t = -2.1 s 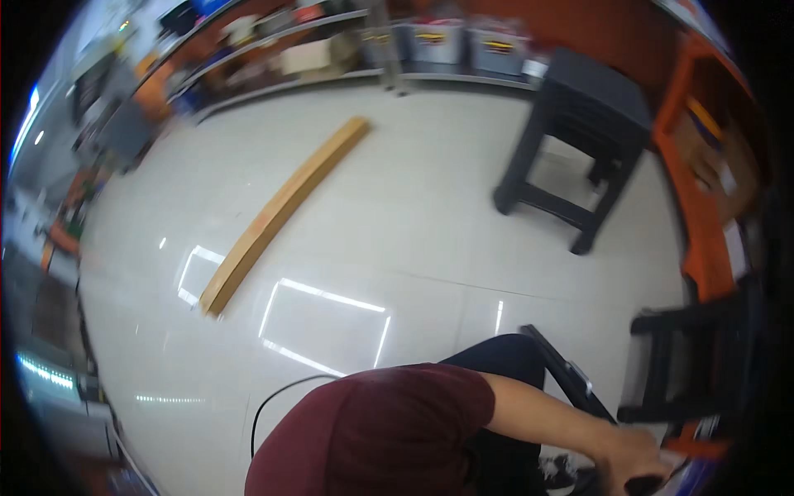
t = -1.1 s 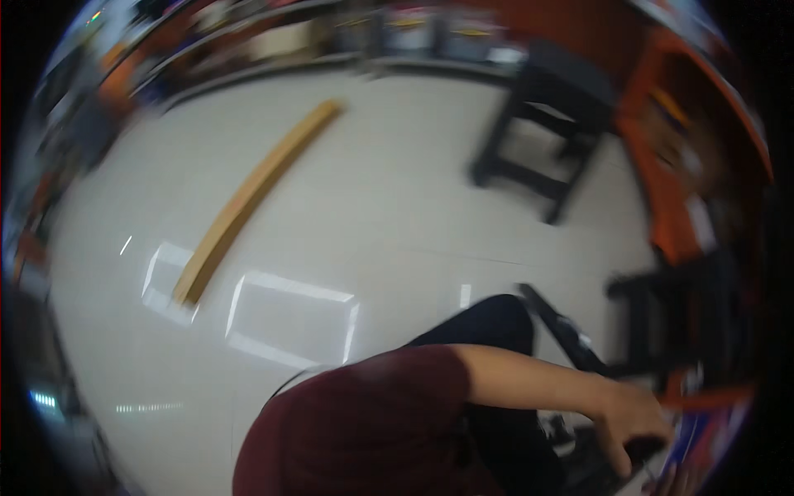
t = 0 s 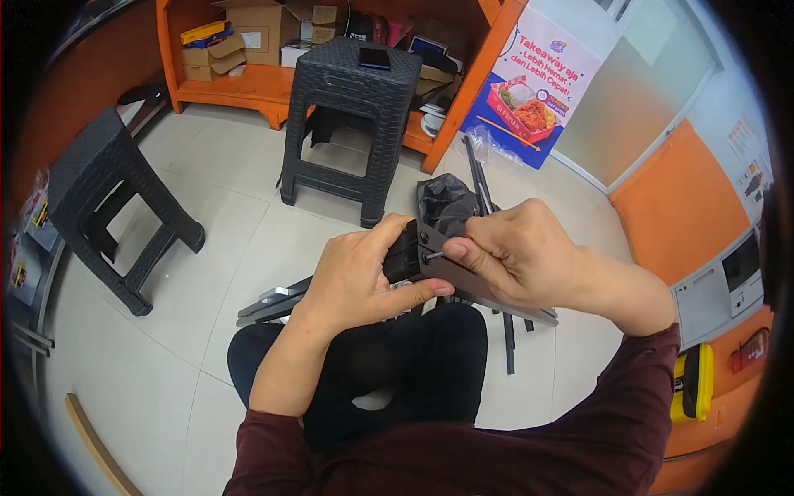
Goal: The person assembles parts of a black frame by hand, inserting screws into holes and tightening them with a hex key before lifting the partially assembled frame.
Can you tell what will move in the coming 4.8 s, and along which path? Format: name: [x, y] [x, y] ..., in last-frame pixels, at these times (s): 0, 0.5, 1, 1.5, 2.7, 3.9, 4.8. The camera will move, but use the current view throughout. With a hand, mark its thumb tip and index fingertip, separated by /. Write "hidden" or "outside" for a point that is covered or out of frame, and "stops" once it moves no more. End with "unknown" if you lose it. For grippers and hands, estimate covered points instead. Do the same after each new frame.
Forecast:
black metal frame: [416, 258] [397, 272] [392, 273] [391, 273] [390, 280] [381, 279] [368, 275]
silver hex key: [435, 255] [423, 263] [413, 247] [413, 251] hidden [404, 257] [421, 215]
left hand: [449, 298]/[413, 235] [430, 306]/[401, 247] [427, 311]/[400, 242] [425, 316]/[400, 240] [426, 325]/[383, 224] [415, 324]/[374, 224] [399, 338]/[378, 244]
right hand: [450, 252]/[494, 264] [442, 270]/[471, 276] [447, 253]/[425, 236] [448, 251]/[423, 235] [425, 267]/[419, 251] [420, 258]/[446, 254] [429, 193]/[409, 195]

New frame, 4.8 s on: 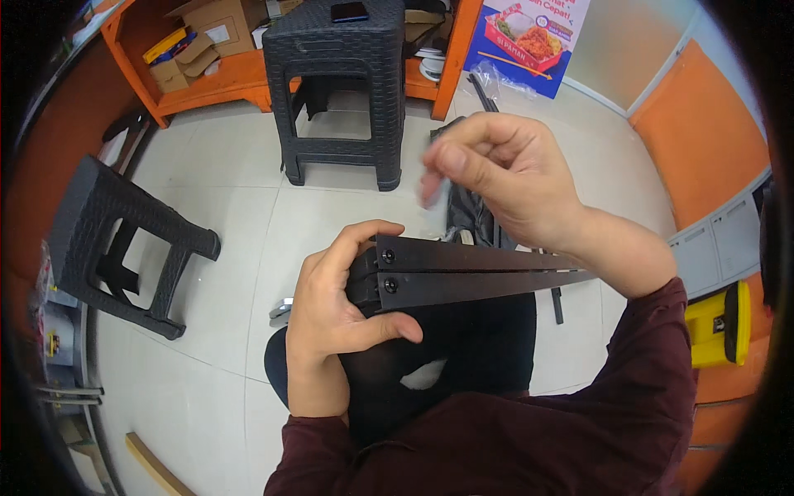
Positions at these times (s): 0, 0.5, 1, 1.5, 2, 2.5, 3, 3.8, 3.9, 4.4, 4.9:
silver hex key: [437, 192] [397, 245] hidden hidden hidden [388, 246] [390, 254] [394, 267] [394, 271] [397, 267] [392, 279]
left hand: [433, 344]/[391, 230] [431, 342]/[384, 227] [429, 340]/[380, 232] [428, 341]/[381, 234] [431, 338]/[385, 234] [431, 325]/[378, 228] [434, 308]/[378, 228] [430, 326]/[374, 230] stops
right hand: [441, 162]/[415, 166] [421, 241]/[388, 236] [418, 250]/[404, 255] [419, 250]/[402, 257] [429, 267]/[400, 253] [406, 244]/[405, 222] [396, 257]/[429, 274] [421, 275]/[399, 251] [420, 275]/[396, 251] [425, 267]/[403, 244] [421, 262]/[406, 248]

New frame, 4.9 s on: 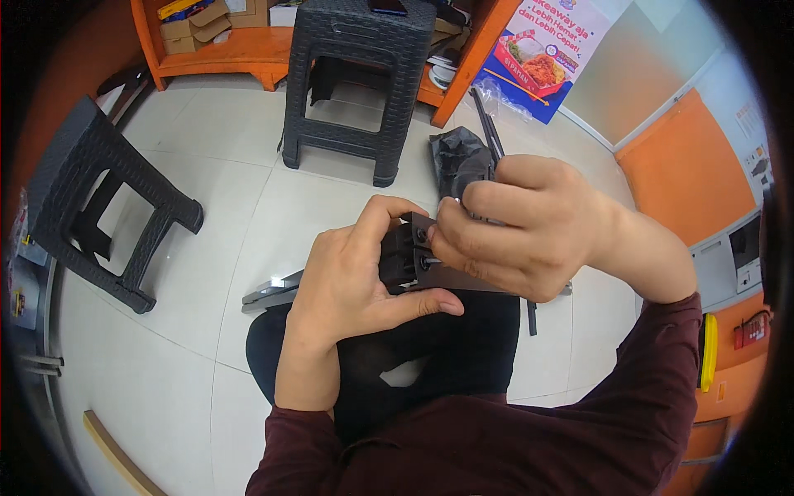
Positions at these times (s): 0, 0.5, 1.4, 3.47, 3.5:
black metal frame: [407, 254] [409, 261] [415, 262] [518, 82] [508, 63]
silver hex key: [434, 259] [458, 208] [437, 267] hidden hidden
right hand: [462, 246]/[458, 230] [470, 254]/[457, 243] [468, 264]/[465, 245] [522, 230]/[544, 201] [524, 226]/[539, 199]

